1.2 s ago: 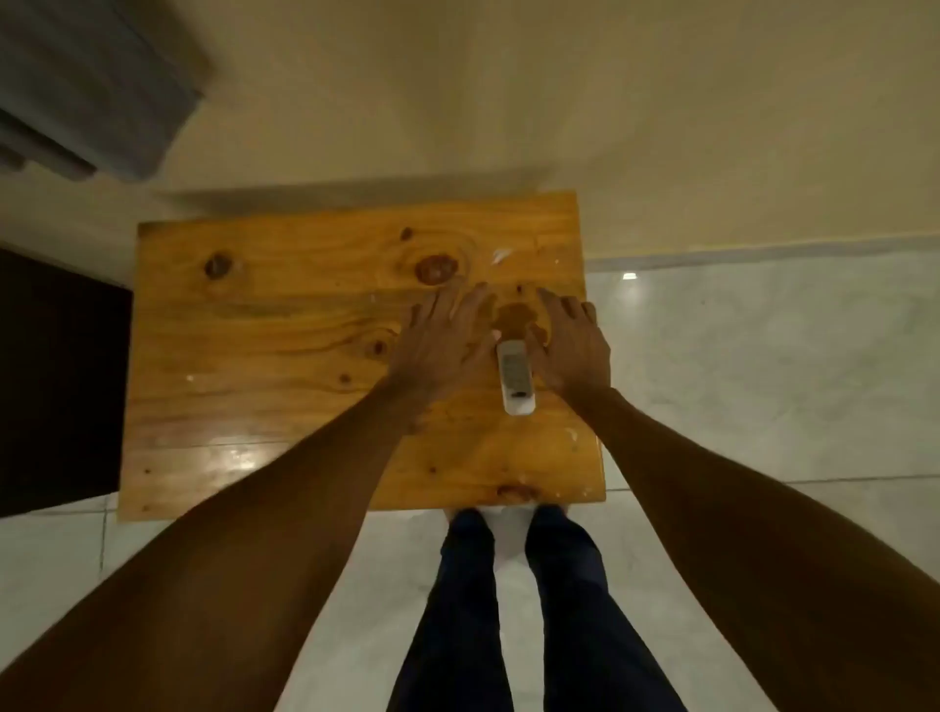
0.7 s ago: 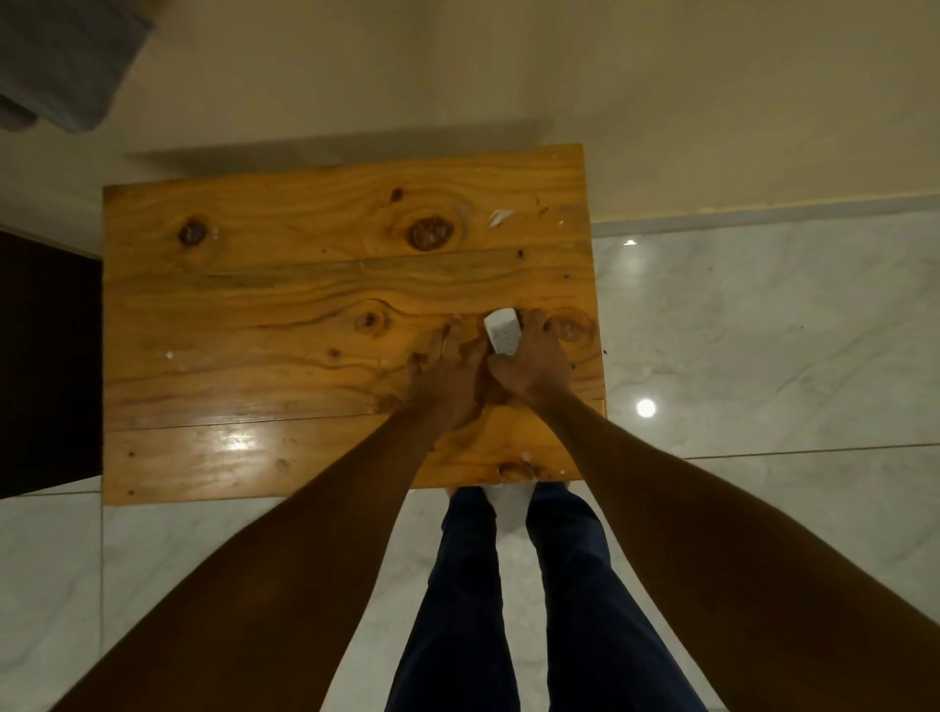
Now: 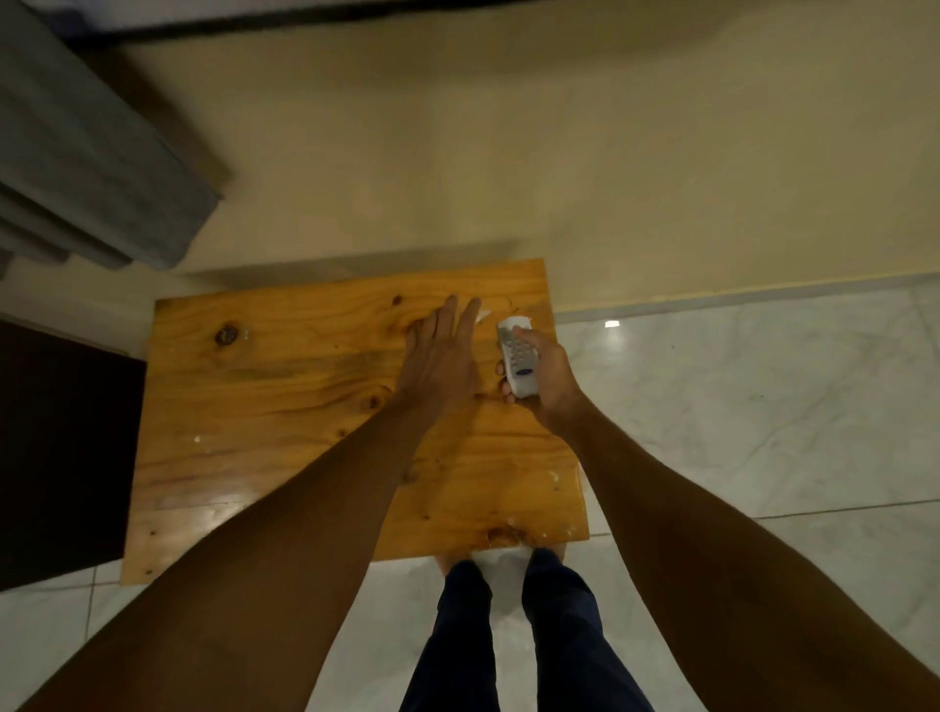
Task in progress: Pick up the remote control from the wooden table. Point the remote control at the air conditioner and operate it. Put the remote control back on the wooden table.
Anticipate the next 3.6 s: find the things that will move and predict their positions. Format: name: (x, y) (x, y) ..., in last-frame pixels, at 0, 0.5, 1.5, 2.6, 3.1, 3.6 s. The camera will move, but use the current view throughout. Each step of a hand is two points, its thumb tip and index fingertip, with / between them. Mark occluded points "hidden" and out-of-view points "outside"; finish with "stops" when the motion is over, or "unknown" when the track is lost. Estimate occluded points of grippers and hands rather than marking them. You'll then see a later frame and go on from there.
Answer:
white remote control: (519, 357) (736, 111) outside (715, 68) (509, 348) (490, 440)
left hand: (469, 359)/(472, 294) (648, 122)/(662, 5) outside (603, 133)/outside (477, 369)/(460, 309) (448, 456)/(447, 407)
right hand: (512, 331)/(497, 357) (723, 81)/(671, 119) outside (645, 90)/(717, 82) (486, 350)/(520, 340) (478, 442)/(523, 415)

